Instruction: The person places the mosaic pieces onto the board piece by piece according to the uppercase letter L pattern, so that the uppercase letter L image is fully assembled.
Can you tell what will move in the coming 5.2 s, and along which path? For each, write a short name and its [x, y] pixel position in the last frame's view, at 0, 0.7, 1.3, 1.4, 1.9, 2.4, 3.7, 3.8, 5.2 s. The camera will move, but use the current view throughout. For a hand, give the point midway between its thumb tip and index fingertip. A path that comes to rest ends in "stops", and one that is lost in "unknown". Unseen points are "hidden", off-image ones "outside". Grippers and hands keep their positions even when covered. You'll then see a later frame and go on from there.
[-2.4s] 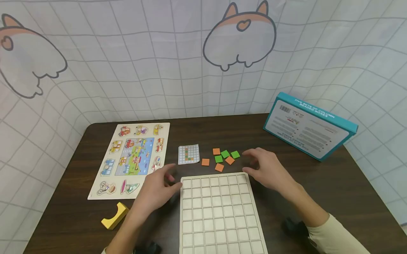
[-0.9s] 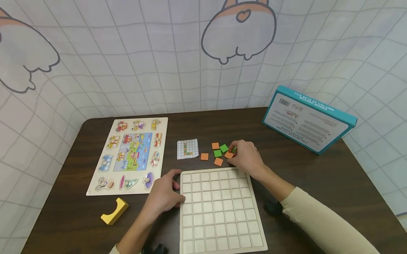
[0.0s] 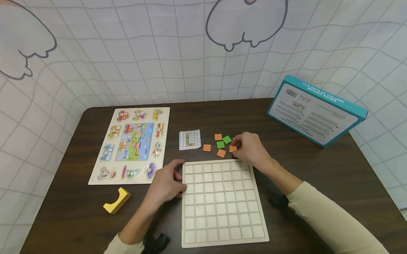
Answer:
orange square tile: [233, 149] [230, 154] [221, 164] [219, 165] [212, 172] [209, 176] stops
right hand: [231, 149] [228, 155] [219, 165] [217, 166] [210, 173] [208, 175] [216, 165] [217, 164] [235, 140]

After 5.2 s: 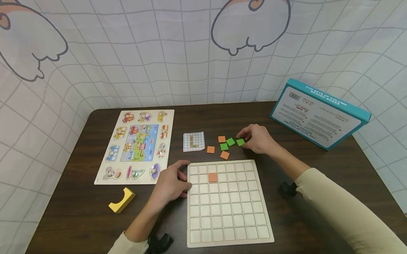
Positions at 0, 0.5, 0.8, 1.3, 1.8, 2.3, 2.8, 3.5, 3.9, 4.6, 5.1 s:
green square tile: [240, 142] [241, 142] [241, 142] [242, 143] [238, 147] [234, 156] [229, 164] [221, 178] [218, 184] [215, 187] [215, 187]
right hand: [239, 142] [239, 142] [239, 142] [240, 143] [237, 147] [232, 157] [229, 165] [220, 178] [217, 182] [215, 184] [214, 185]

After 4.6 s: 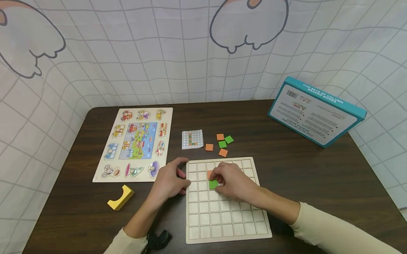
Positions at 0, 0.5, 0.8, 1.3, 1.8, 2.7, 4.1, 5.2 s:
orange square tile: [223, 152] [223, 152] [223, 152] [223, 152] [223, 152] [223, 152] [223, 152] [221, 168]
right hand: [213, 182] [213, 182] [213, 183] [213, 178] [221, 162] [221, 153] [222, 152] [218, 168]

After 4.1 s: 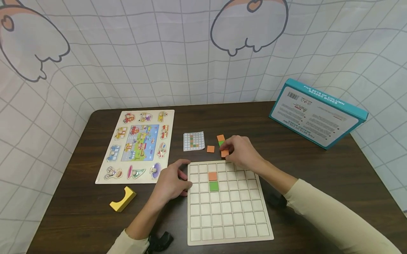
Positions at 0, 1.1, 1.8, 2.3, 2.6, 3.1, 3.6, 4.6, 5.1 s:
orange square tile: [225, 153] [222, 169] [217, 186] [215, 193] [214, 195] stops
right hand: [224, 154] [220, 169] [216, 185] [213, 192] [212, 194] [213, 193] [213, 194] [218, 177] [227, 157]

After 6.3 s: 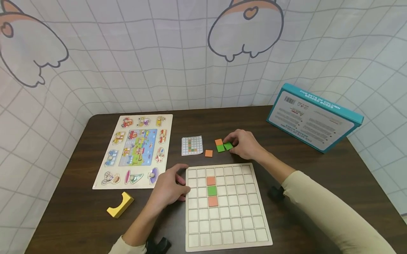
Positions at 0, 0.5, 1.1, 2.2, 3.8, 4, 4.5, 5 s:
green square tile: [228, 146] [228, 147] [229, 146] [230, 154] [220, 191] [219, 194] [216, 205] [214, 210]
right hand: [226, 147] [226, 147] [227, 146] [227, 154] [217, 190] [216, 194] [213, 204] [212, 209]

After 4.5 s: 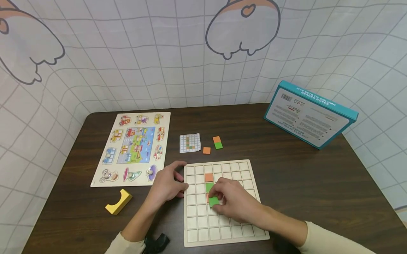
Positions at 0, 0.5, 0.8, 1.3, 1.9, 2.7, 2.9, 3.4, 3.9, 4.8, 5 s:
right hand: [211, 200] [210, 205] [210, 205] [211, 205] [213, 191] [214, 166] [213, 160] [210, 152] [207, 150] stops

